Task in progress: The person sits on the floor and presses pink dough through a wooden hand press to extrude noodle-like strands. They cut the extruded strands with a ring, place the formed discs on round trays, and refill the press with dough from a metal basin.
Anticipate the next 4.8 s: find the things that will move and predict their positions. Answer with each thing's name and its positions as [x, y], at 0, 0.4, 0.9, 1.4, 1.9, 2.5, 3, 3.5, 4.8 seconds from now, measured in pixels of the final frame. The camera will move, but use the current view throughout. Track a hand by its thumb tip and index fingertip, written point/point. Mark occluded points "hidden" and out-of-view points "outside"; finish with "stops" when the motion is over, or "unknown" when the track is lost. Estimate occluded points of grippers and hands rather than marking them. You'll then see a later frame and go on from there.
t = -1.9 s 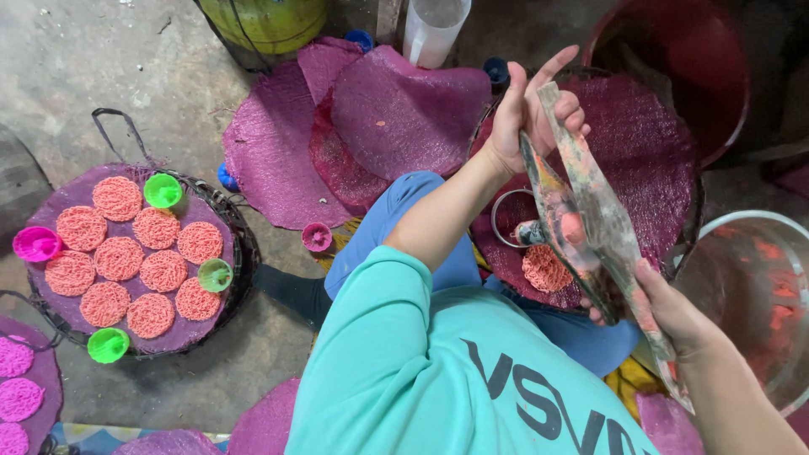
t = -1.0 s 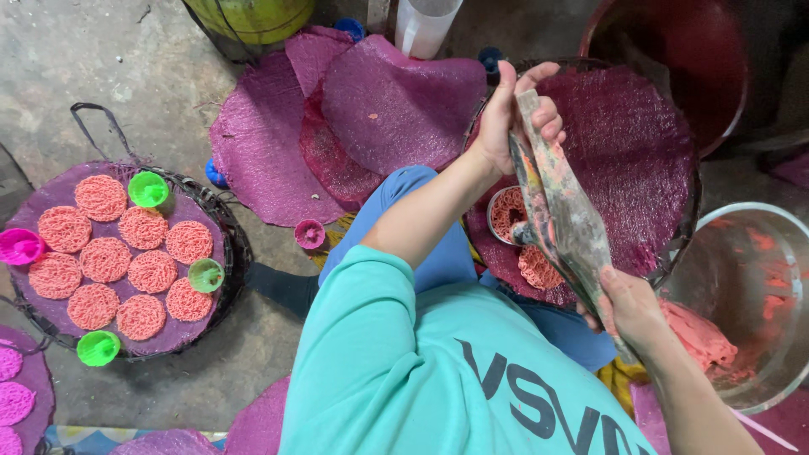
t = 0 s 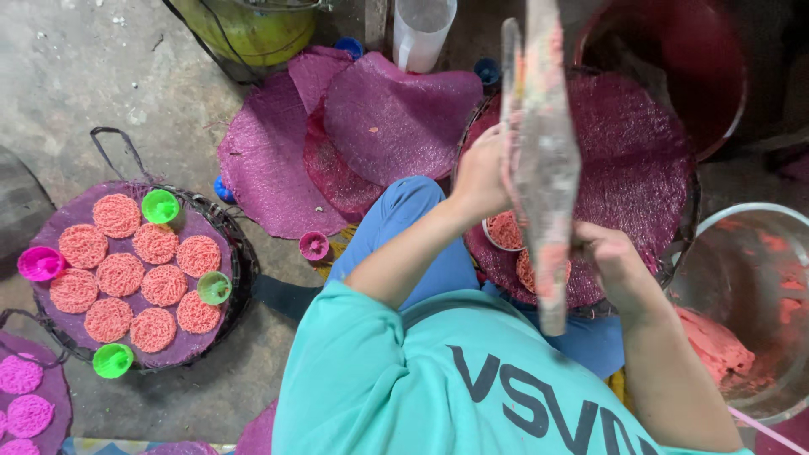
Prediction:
wooden press barrel half with nozzle: [513, 158] [388, 212] [396, 218] [395, 219] [385, 217] [533, 188] [606, 257] [585, 231] [570, 214]
wooden press plunger half: [550, 164] [361, 198] [367, 200] [366, 206] [355, 209] [572, 169] [711, 289] outside [681, 284]
white plastic ring: [508, 224] [503, 231] [528, 212] [531, 211] [497, 180] [491, 151] stops
wooden dough spatula: hidden [676, 346] [676, 346] [676, 346] [676, 346] [676, 346] [676, 346] [676, 346] [695, 409]
left hand: [541, 182]/[534, 146] [400, 175]/[399, 149] [406, 180]/[406, 156] [404, 181]/[405, 159] [391, 178]/[392, 157] [530, 206]/[514, 189] [554, 252]/[564, 239] [611, 241]/[643, 221] [594, 268]/[632, 222]
right hand: [600, 246]/[551, 231] [530, 220]/[538, 223] [563, 207]/[571, 213] [569, 209]/[577, 216] [529, 175]/[537, 178] [564, 146]/[605, 87] [627, 302]/[661, 286] outside [696, 370]/[688, 372]

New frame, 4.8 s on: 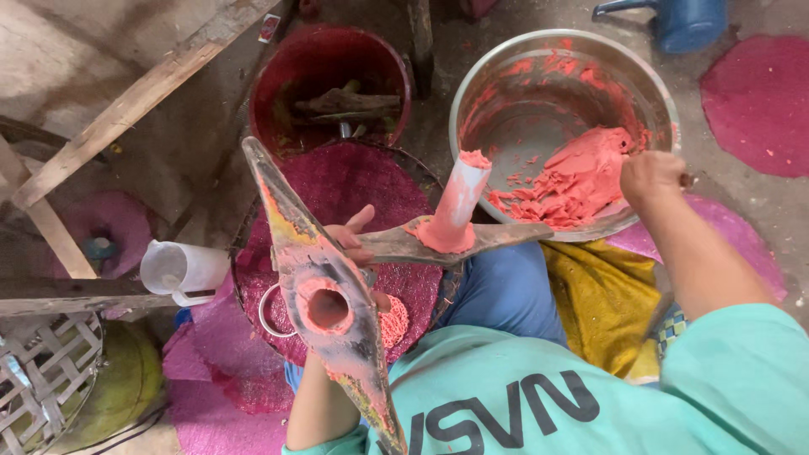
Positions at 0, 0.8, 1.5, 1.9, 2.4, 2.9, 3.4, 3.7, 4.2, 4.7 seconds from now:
wooden press barrel half with nozzle: [326, 307] [386, 237] [470, 185] [490, 174] [477, 163] [455, 167] [456, 166] [490, 177] [467, 170] [442, 148]
wooden press plunger half: [445, 236] [454, 236] [456, 205] [474, 198] [468, 189] [471, 206] [489, 212] [479, 204] [492, 212] [486, 197]
wooden dough spatula: [676, 181] [612, 178] [602, 151] [556, 171] [615, 127] [607, 130] [607, 134] [588, 144] [555, 178] [532, 164]
left hand: [390, 301]/[368, 254] [412, 236]/[396, 206] [475, 183]/[468, 150] [491, 184]/[477, 148] [486, 163]/[474, 136] [458, 160]/[445, 134] [459, 160]/[440, 137] [492, 186]/[481, 151] [471, 170]/[457, 148] [446, 138]/[429, 118]
right hand: [633, 165]/[635, 170] [615, 180]/[624, 168] [648, 160]/[633, 124] [588, 167]/[553, 141] [666, 130]/[662, 90] [658, 128]/[675, 77] [655, 138]/[655, 94] [675, 124]/[604, 118] [618, 170]/[594, 151] [552, 174]/[554, 152]

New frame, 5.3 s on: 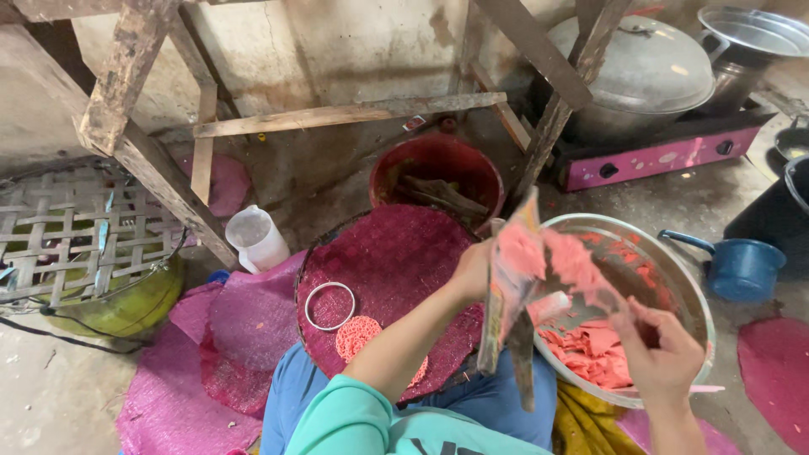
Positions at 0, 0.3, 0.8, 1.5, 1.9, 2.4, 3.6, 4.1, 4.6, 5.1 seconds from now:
wooden press barrel half with nozzle: [511, 272] [508, 266] [450, 251] [351, 284] [360, 309] [361, 313] [397, 304] [373, 288] [378, 313] [390, 307]
wooden press plunger half: [523, 318] [516, 332] [501, 322] [451, 324] [431, 269] [373, 300] [421, 272] [391, 266] [397, 293] [408, 288]
wooden dough spatula: [604, 293] [577, 328] [621, 303] hidden hidden hidden hidden hidden hidden hidden
left hand: [519, 269]/[512, 246] [514, 263]/[504, 255] [469, 270]/[476, 250] [377, 310]/[381, 279] [383, 317]/[373, 282] [384, 326]/[367, 286] [290, 228]/[316, 204] [261, 221]/[279, 206] [277, 240]/[297, 229] [287, 232]/[316, 210]
right hand: [612, 316]/[625, 306] [593, 342]/[609, 330] [647, 334]/[658, 323] [491, 345]/[448, 301] [428, 333]/[436, 227] [392, 378]/[373, 269] [471, 289]/[449, 305] [442, 293]/[436, 285] [439, 324]/[433, 309] [455, 320]/[450, 309]

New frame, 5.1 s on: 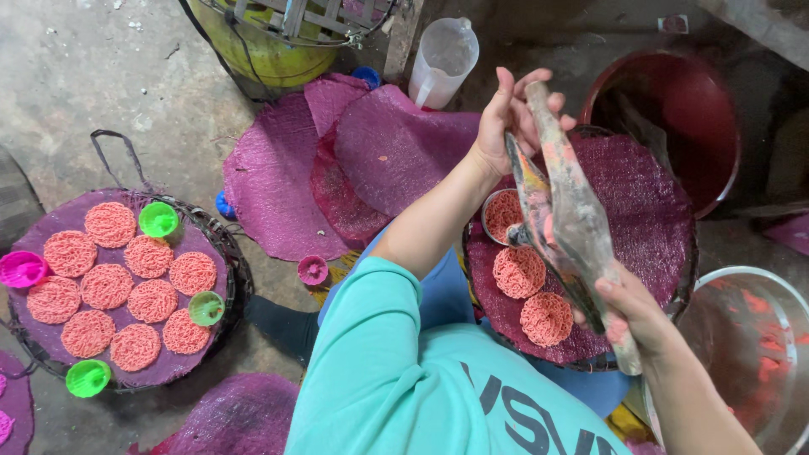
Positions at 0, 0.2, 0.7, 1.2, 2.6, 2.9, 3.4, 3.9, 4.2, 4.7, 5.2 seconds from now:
wooden press barrel half with nozzle: [541, 225] [595, 203] [575, 191] [543, 192] [385, 226] [370, 225] [370, 231] [370, 231] [370, 231] [342, 228] [425, 244]
wooden press plunger half: [579, 221] [646, 197] [620, 183] [575, 189] [345, 215] [325, 212] [328, 216] [327, 217] [329, 216] [293, 215] [392, 217]
white plastic ring: [509, 217] [509, 217] [509, 217] [509, 217] [509, 217] [509, 217] [509, 217] [513, 209] [513, 203] [581, 252] [566, 296]
left hand: [497, 64]/[552, 61] outside [503, 5]/outside [483, 29]/[551, 12] [379, 174]/[405, 177] [360, 165]/[399, 191] [358, 182]/[385, 169] [376, 213]/[379, 165] [365, 206]/[379, 167] [361, 206]/[380, 178] [431, 208]/[444, 178]
right hand: [600, 284]/[582, 260] [667, 283]/[640, 242] [642, 243]/[604, 225] [601, 235]/[583, 230] [510, 237]/[530, 187] [507, 239]/[528, 184] [525, 201]/[532, 200] [522, 198]/[527, 201] [525, 197]/[530, 198] [598, 258]/[604, 258] [592, 299]/[600, 303]

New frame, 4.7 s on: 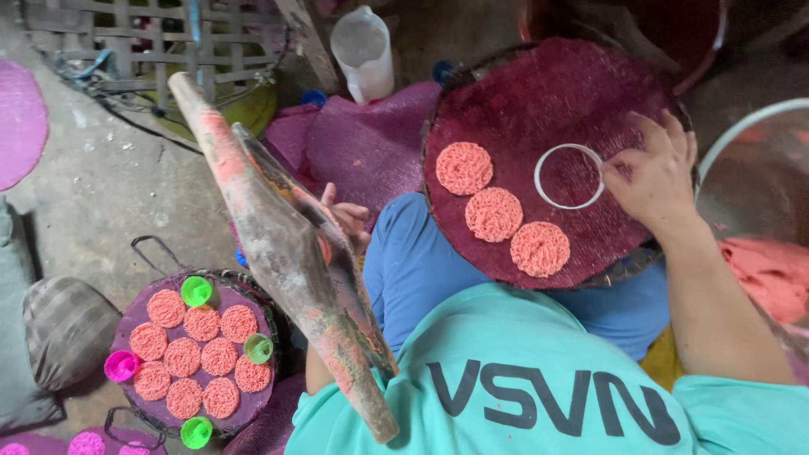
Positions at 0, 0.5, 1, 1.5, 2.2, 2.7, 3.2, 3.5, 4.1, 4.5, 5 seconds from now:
wooden press barrel half with nozzle: [329, 246] [400, 233] [635, 206] [614, 219] [617, 213] [593, 199] [670, 174] [618, 281] [597, 172] [466, 167] [415, 165]
wooden press plunger half: [281, 253] [358, 221] [685, 205] [656, 218] [646, 209] [619, 195] [736, 178] [661, 250] outside [627, 166] [567, 203]
white plastic ring: [569, 176] [583, 224] [592, 226] stops
left hand: [334, 222]/[346, 188] [387, 198]/[395, 165] [622, 180]/[665, 86] [552, 61]/[622, 49] [553, 53]/[610, 59] [507, 38]/[587, 28] [641, 189]/[634, 175] [629, 268]/[640, 246] [612, 187]/[654, 112] [491, 164]/[518, 148] [445, 203]/[459, 166]
right hand: [602, 172]/[609, 169] [616, 215]/[628, 216] [738, 267]/[646, 244] [709, 252]/[669, 269] [693, 248]/[683, 281] [660, 239]/[635, 266] [749, 179]/[791, 114] [650, 263]/[678, 226] outside [657, 216]/[719, 178] [768, 312]/[767, 320]

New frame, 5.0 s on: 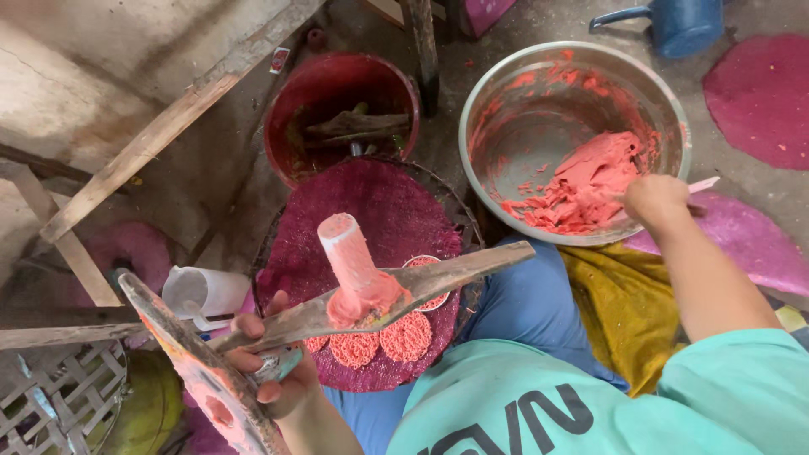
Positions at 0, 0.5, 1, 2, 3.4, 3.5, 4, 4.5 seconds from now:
wooden press barrel half with nozzle: [215, 402] [244, 377] [254, 381] [483, 226] [443, 201] [446, 203] [468, 208] [460, 217]
wooden press plunger half: [367, 301] [388, 297] [395, 298] [478, 257] [478, 252] [484, 254] [494, 248] [491, 268]
wooden dough spatula: [622, 198] [634, 156] [609, 160] [610, 204] [584, 165] [571, 137] [565, 165] [565, 242]
left hand: [267, 398]/[258, 362] [294, 381]/[285, 346] [302, 378]/[291, 346] [492, 234]/[481, 198] [451, 200]/[432, 176] [448, 199]/[429, 175] [471, 210]/[457, 186] [460, 210]/[449, 188]
right hand: [620, 193]/[630, 195] [640, 156]/[639, 158] [598, 173]/[598, 179] [670, 187]/[631, 182] [644, 153]/[604, 129] [630, 134]/[611, 96] [629, 147]/[577, 131] [547, 231]/[525, 208]

